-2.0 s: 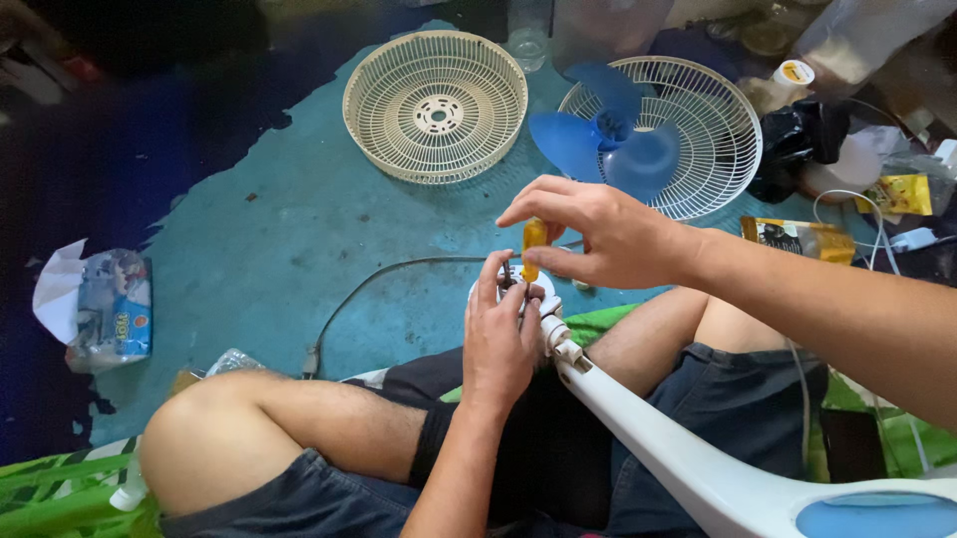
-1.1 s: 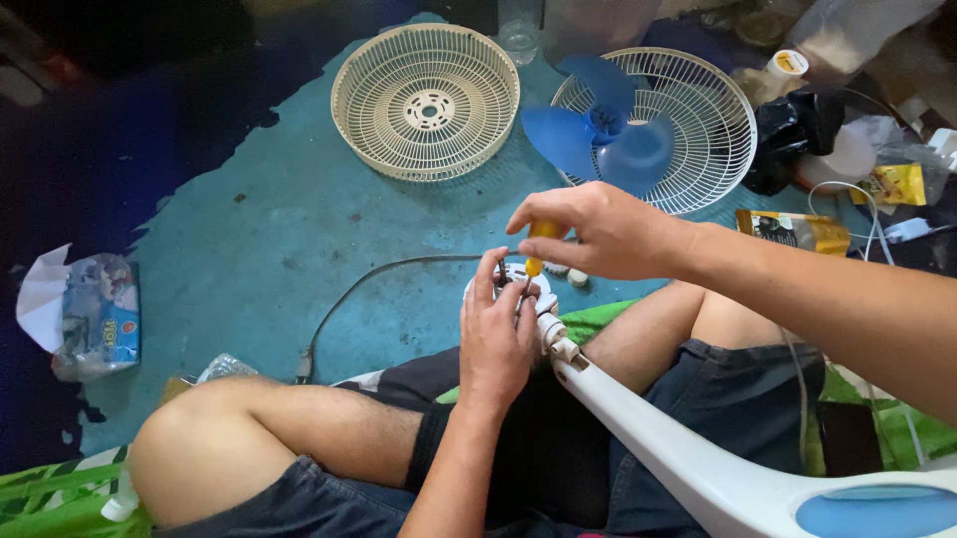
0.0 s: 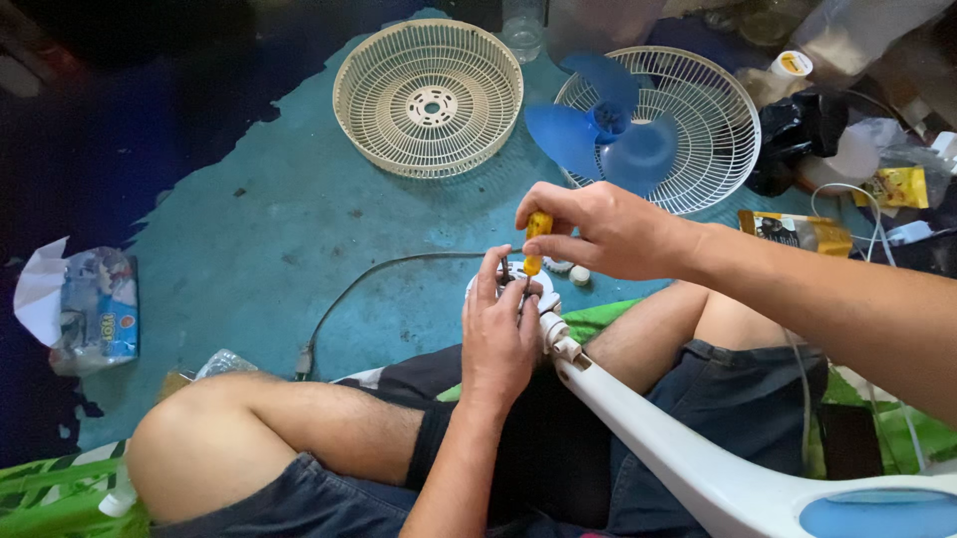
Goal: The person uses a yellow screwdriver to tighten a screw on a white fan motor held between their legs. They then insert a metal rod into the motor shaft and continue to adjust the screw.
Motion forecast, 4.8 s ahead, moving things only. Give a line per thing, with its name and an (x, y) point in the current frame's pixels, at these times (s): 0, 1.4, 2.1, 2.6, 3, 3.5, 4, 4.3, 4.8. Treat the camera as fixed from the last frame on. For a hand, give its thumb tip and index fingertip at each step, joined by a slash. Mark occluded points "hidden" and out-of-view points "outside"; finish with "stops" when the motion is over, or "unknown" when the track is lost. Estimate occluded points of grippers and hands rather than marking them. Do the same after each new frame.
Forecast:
yellow-handled screwdriver: (534, 254) (529, 251) (527, 251) (531, 249) (528, 251) (535, 249) (536, 246) (540, 243) (549, 238)
right hand: (531, 251)/(527, 227) (527, 237)/(523, 222) (523, 235)/(508, 215) (524, 231)/(510, 205) (521, 237)/(503, 209) (533, 235)/(521, 216) (536, 228)/(539, 224) (539, 234)/(543, 214) (546, 225)/(555, 206)

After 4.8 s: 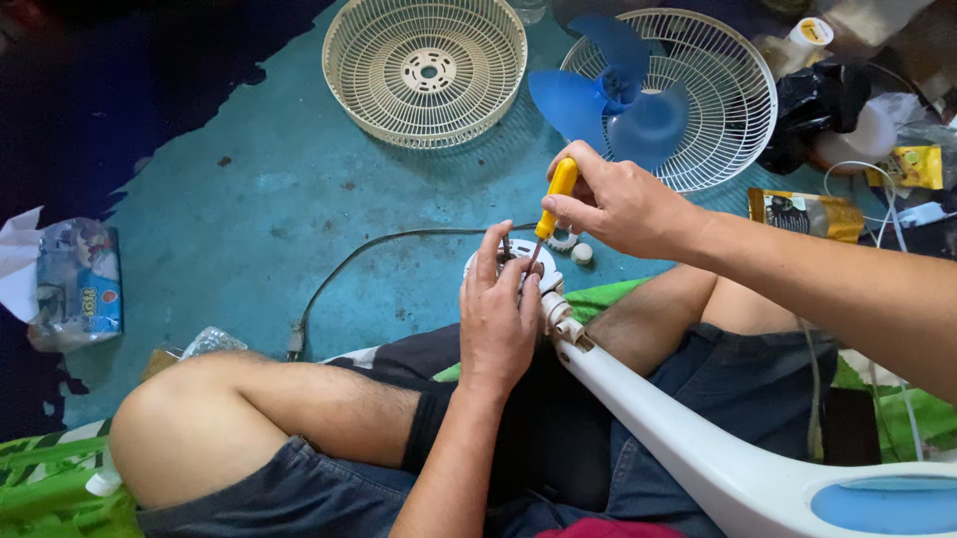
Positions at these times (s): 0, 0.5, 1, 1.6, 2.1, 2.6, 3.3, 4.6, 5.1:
yellow-handled screwdriver: (550, 215) (561, 213) (558, 211) (546, 223) (538, 223) (533, 223) (544, 222) (537, 224) (519, 236)
right hand: (547, 202)/(558, 181) (561, 194)/(576, 183) (559, 197)/(574, 191) (543, 209)/(554, 204) (544, 209)/(517, 168) (530, 216)/(512, 172) (531, 204)/(556, 203) (546, 188)/(513, 147) (508, 221)/(491, 193)

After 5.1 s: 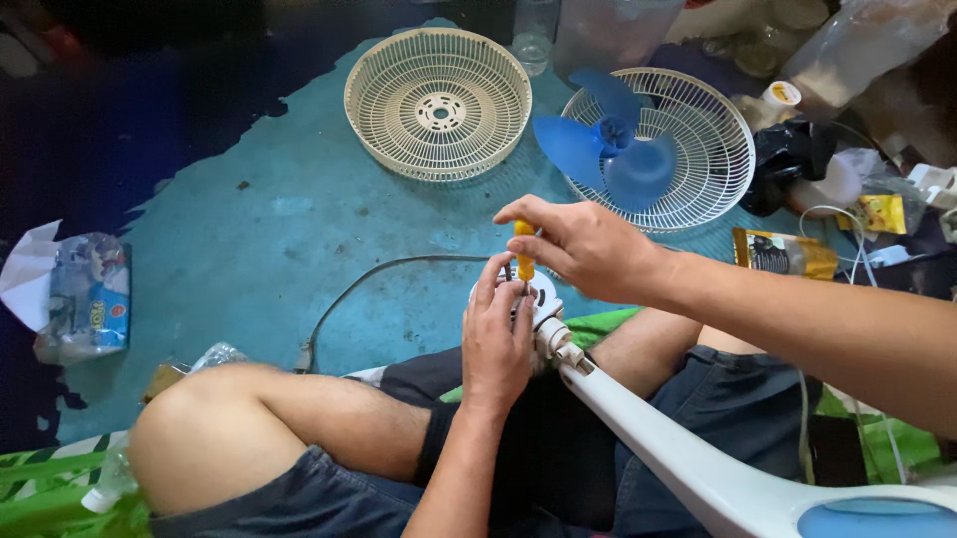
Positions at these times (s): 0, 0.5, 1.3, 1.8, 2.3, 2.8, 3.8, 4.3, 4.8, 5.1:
yellow-handled screwdriver: (525, 260) (520, 261) (526, 261) (524, 259) (537, 254) (540, 254) (552, 251) (553, 251) (549, 256) (526, 258)
right hand: (515, 245)/(500, 220) (523, 248)/(484, 222) (524, 242)/(499, 203) (525, 235)/(491, 194) (526, 226)/(550, 222) (544, 208)/(549, 221) (551, 202)/(569, 233) (549, 207)/(565, 231) (542, 223)/(567, 233) (532, 240)/(517, 218)

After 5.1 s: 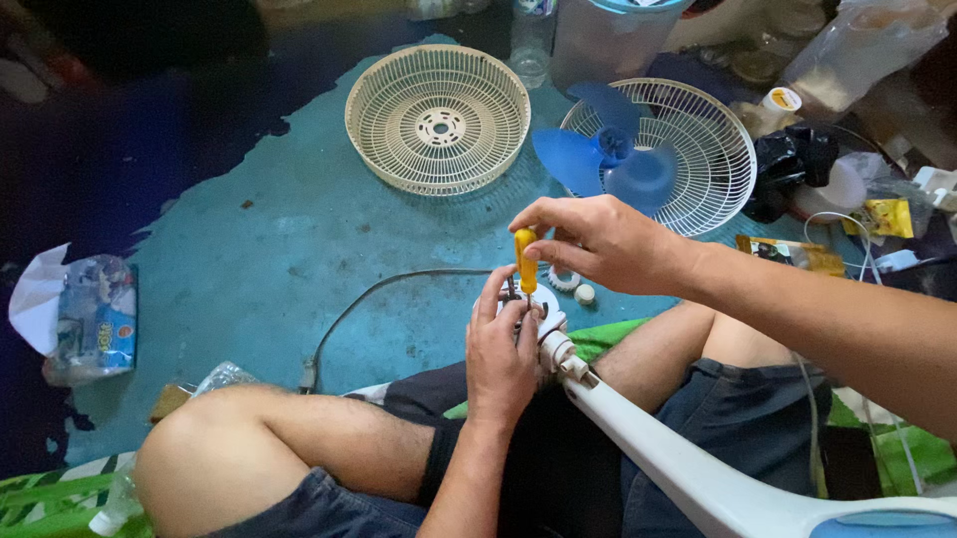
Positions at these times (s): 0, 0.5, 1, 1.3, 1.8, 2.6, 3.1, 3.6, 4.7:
yellow-handled screwdriver: (526, 271) (520, 276) (526, 267) (517, 265) (525, 268) (527, 270) (534, 274) (510, 267) (479, 266)
left hand: (535, 314)/(536, 308) (527, 311)/(523, 288) (535, 275)/(524, 256) (520, 276)/(519, 257) (532, 282)/(531, 268) (531, 286)/(531, 272) (525, 287)/(535, 277) (519, 283)/(528, 281) (488, 278)/(502, 277)
right hand: (532, 252)/(517, 230) (510, 264)/(509, 242) (508, 255)/(534, 235) (519, 251)/(501, 231) (504, 252)/(532, 233) (520, 254)/(522, 245) (522, 264)/(527, 240) (529, 284)/(521, 252) (550, 274)/(543, 264)

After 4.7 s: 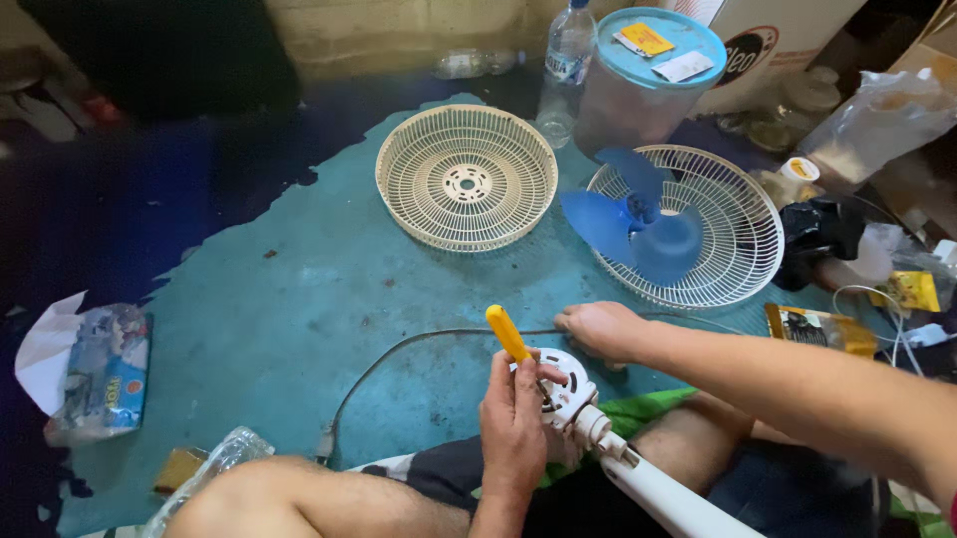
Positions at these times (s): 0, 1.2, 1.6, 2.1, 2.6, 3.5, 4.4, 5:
yellow-handled screwdriver: (516, 345) (481, 341) (466, 329) (478, 327) (434, 322) (436, 340) (470, 380) (482, 383)
thin metal rod: hidden (529, 353) (518, 359) (518, 348) (506, 369) (504, 361) (523, 384) (525, 386)
left hand: (526, 361)/(539, 358) (487, 354)/(503, 340) (474, 337)/(487, 325) (491, 346)/(507, 342) (447, 341)/(458, 327) (449, 361)/(453, 347) (505, 376)/(490, 379) (525, 385)/(503, 387)
right hand: (576, 343)/(569, 331) (558, 373)/(555, 358) (543, 380)/(539, 367) (537, 380)/(536, 366) (526, 378)/(526, 359) (534, 366)/(537, 360) (527, 385)/(531, 380) (534, 387)/(539, 379)

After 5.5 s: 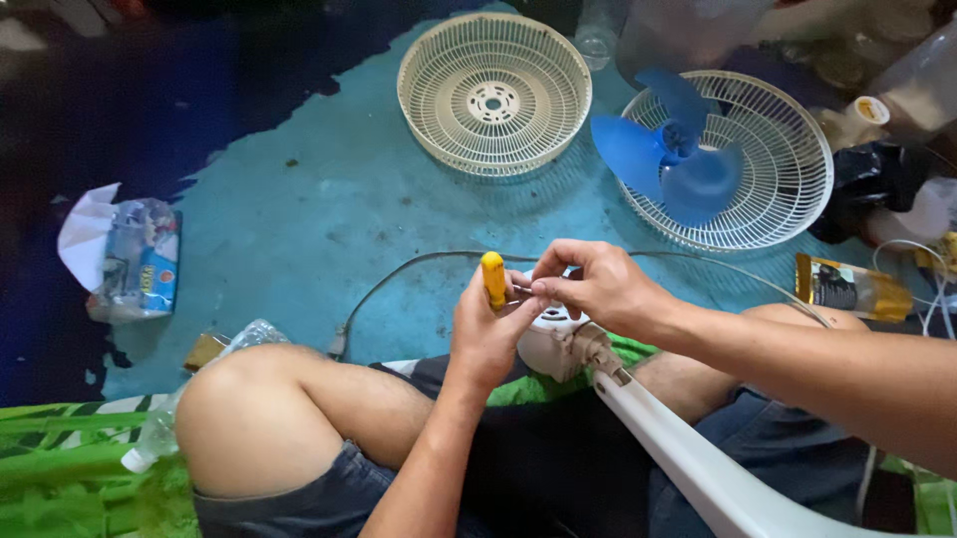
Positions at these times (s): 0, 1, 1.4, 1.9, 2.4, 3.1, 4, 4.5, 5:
yellow-handled screwdriver: (495, 285) (487, 282) (452, 275) (500, 282) (500, 282) (503, 283) (515, 286) (527, 286) (525, 281)
thin metal rod: (526, 290) (521, 283) (528, 291) (560, 240) (564, 228) (564, 229) (573, 228) (571, 216) (569, 224)
left hand: (545, 297)/(526, 284) (529, 284)/(510, 283) (485, 266)/(472, 274) (528, 287)/(526, 285) (526, 288)/(530, 278) (530, 292)/(532, 280) (545, 297)/(540, 289) (551, 295)/(546, 287) (545, 292)/(544, 283)
right hand: (537, 286)/(537, 286) (538, 281)/(532, 275) (546, 297)/(544, 287) (558, 227)/(559, 225) (568, 209)/(571, 206) (566, 213)/(569, 211) (574, 211)/(578, 209) (567, 216)/(564, 218) (562, 223)/(570, 222)

